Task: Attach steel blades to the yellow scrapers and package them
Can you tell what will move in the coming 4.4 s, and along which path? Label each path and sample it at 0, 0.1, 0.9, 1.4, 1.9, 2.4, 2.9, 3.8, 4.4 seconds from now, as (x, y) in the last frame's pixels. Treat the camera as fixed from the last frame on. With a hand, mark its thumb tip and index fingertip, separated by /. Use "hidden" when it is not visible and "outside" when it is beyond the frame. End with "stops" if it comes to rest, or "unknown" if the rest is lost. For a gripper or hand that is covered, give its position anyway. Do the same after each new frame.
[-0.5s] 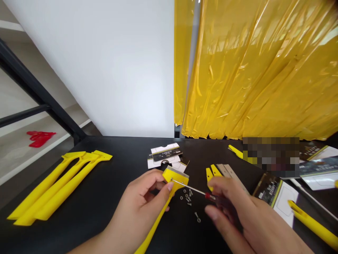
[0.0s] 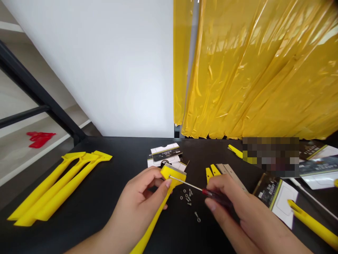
red-handled screwdriver: (208, 193) (208, 195) (206, 192) (205, 204) (225, 193) (246, 180) outside (295, 227) (272, 202)
yellow scraper with fitted blade: (154, 219) (154, 219) (145, 213) (195, 198) (252, 181) (239, 193) (292, 203) (276, 198) (239, 192)
black and white packaging card: (166, 152) (166, 152) (166, 152) (166, 152) (169, 155) (166, 152) (191, 176) (196, 198) (205, 212)
left hand: (174, 181)/(167, 192) (174, 181)/(168, 192) (163, 170)/(161, 174) (168, 179)/(169, 187) (166, 171)/(167, 155) (162, 161)/(161, 149) (176, 181)/(179, 165) (180, 181)/(184, 177) (198, 227)/(205, 191)
right hand: (213, 200)/(209, 200) (213, 199)/(210, 206) (207, 196)/(206, 209) (212, 222)/(211, 223) (236, 183)/(242, 192) (229, 179)/(225, 184) (266, 199)/(267, 188) (237, 198)/(238, 185) (233, 191)/(224, 189)

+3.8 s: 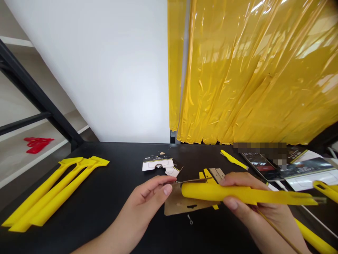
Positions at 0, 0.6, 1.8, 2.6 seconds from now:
red-handled screwdriver: (264, 219) (249, 199) (252, 217) hidden
yellow scraper with fitted blade: (251, 195) (223, 192) (176, 230) (145, 234)
black and white packaging card: (186, 198) (192, 208) (192, 219) (167, 190)
left hand: (172, 183)/(177, 180) (187, 225)/(193, 191) (183, 205)/(179, 184) (159, 173)/(156, 158)
right hand: (221, 197)/(222, 186) (217, 191)/(211, 190) (208, 195)/(207, 204) unknown

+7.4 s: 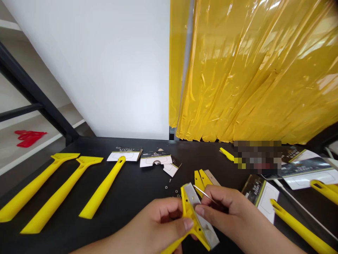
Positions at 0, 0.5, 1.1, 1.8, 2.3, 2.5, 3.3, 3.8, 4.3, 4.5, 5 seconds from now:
red-handled screwdriver: (214, 202) (209, 219) (228, 184) (214, 205) (219, 208) (222, 197) (210, 213) (212, 212) (213, 214) (208, 217) (218, 200)
yellow scraper handle: (177, 241) (173, 248) (163, 244) (161, 238) (161, 240) (161, 241) (168, 249) (167, 250) (178, 212) (103, 253) (157, 239)
steel blade: (202, 215) (195, 222) (190, 214) (186, 207) (188, 209) (187, 211) (192, 210) (194, 216) (189, 204) (187, 200) (188, 186)
yellow clamp plate: (199, 183) (199, 183) (199, 183) (199, 183) (199, 201) (200, 200) (188, 231) (188, 232) (186, 216) (182, 205) (189, 200)
left hand: (202, 220)/(200, 226) (196, 207)/(197, 229) (187, 199)/(186, 220) (184, 194)/(182, 217) (186, 194)/(186, 214) (186, 196)/(186, 214) (193, 212)/(192, 222) (189, 211)/(191, 225) (182, 218)/(189, 218) (174, 226)/(195, 200) (188, 203)/(189, 205)
right hand: (194, 207)/(208, 218) (195, 220)/(205, 228) (216, 182)/(218, 186) (205, 203)/(206, 197) (204, 206)/(214, 216) (201, 195)/(210, 211) (187, 220)/(201, 225) (190, 213)/(197, 228) (196, 215)/(202, 232) (188, 222)/(201, 238) (196, 199)/(201, 217)

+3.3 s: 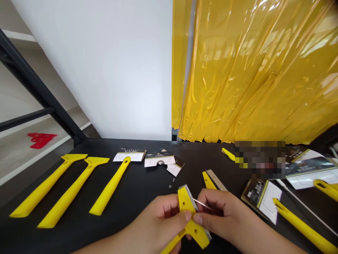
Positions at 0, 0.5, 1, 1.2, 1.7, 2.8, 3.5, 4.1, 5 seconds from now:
red-handled screwdriver: (212, 210) (214, 208) (215, 209) (210, 212) (220, 196) (202, 208) (203, 204) (225, 199) (221, 180)
yellow scraper handle: (173, 242) (172, 243) (182, 208) (114, 244) (164, 231) (152, 226) (152, 226) (163, 233) (152, 230)
steel blade: (195, 206) (197, 212) (192, 201) (190, 197) (191, 184) (177, 172) (177, 172) (187, 184) (172, 171)
yellow clamp plate: (192, 218) (192, 220) (191, 205) (187, 196) (194, 190) (172, 180) (172, 182) (184, 198) (169, 182)
left hand: (196, 208)/(196, 218) (193, 207)/(195, 221) (186, 213)/(193, 214) (179, 221)/(197, 197) (191, 199)/(192, 202) (176, 180)/(174, 198) (176, 179)/(173, 198) (183, 192)/(184, 216) (176, 180)/(169, 205)
right hand: (191, 215)/(204, 220) (193, 209)/(200, 224) (199, 210)/(205, 226) (192, 215)/(204, 232) (199, 195)/(204, 213) (208, 206)/(187, 196) (205, 199)/(195, 199) (203, 193)/(207, 202) (210, 182)/(203, 189)

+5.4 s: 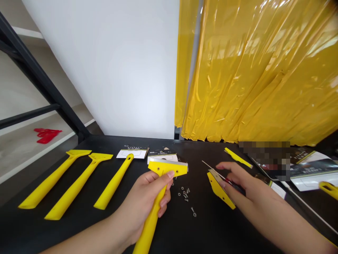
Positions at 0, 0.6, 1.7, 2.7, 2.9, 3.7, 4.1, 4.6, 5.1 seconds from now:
red-handled screwdriver: (226, 181) (230, 185) (220, 188) (234, 185) (232, 187) (231, 190) (230, 192) (230, 194) (230, 195)
yellow scraper handle: (152, 220) (150, 220) (151, 221) (165, 227) (166, 226) (167, 225) (167, 225) (166, 226) (164, 224)
steel blade: (168, 162) (168, 162) (169, 162) (184, 182) (187, 184) (187, 184) (188, 184) (187, 184) (185, 182)
yellow clamp plate: (168, 169) (167, 169) (168, 169) (182, 191) (184, 192) (184, 192) (185, 193) (185, 193) (183, 190)
small screw: (192, 210) (192, 210) (196, 202) (197, 195) (194, 197) (193, 198) (193, 198) (192, 198) (190, 194)
left hand: (173, 169)/(167, 189) (173, 169)/(167, 188) (174, 170)/(168, 190) (185, 193)/(177, 206) (186, 195)/(179, 209) (186, 195)/(180, 212) (187, 196)/(180, 212) (187, 195)/(181, 213) (184, 193)/(177, 205)
right hand: (219, 183)/(215, 173) (232, 176)/(227, 180) (216, 181)/(217, 192) (237, 183)/(234, 184) (234, 186)/(231, 186) (230, 187)/(228, 189) (229, 188)/(228, 193) (227, 191)/(225, 195) (230, 198)/(227, 198)

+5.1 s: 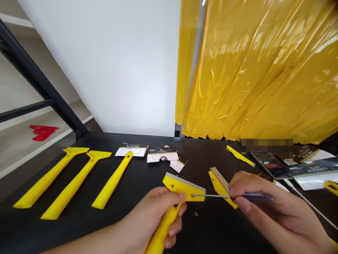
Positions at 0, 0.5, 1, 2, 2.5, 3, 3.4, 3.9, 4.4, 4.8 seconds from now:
red-handled screwdriver: (236, 197) (236, 204) (224, 201) (219, 206) (219, 206) (219, 203) (219, 204) (219, 198) (218, 197) (230, 215)
yellow scraper handle: (164, 226) (164, 230) (158, 232) (153, 239) (154, 237) (153, 236) (154, 236) (153, 234) (156, 229) (159, 226)
steel blade: (186, 181) (186, 181) (181, 174) (182, 178) (181, 177) (180, 176) (181, 176) (180, 175) (180, 173) (185, 173)
yellow clamp plate: (184, 190) (183, 189) (178, 182) (179, 185) (179, 184) (178, 183) (179, 183) (178, 182) (178, 180) (183, 180)
small screw: (193, 195) (193, 197) (187, 189) (189, 193) (187, 191) (187, 190) (187, 190) (186, 189) (186, 187) (191, 185)
left hand: (185, 193)/(178, 206) (188, 193)/(180, 215) (186, 185)/(172, 208) (185, 190)/(177, 204) (186, 188)/(177, 203) (187, 187)/(177, 202) (187, 186)/(175, 202) (187, 185)/(175, 200) (185, 183)/(174, 200) (185, 179)/(182, 199)
right hand: (236, 199)/(232, 200) (237, 207)/(234, 206) (228, 205)/(223, 206) (222, 210)/(222, 210) (221, 206)/(222, 210) (223, 207)/(222, 209) (221, 204)/(223, 209) (222, 203)/(223, 207) (223, 202)/(221, 203) (241, 219)/(227, 216)

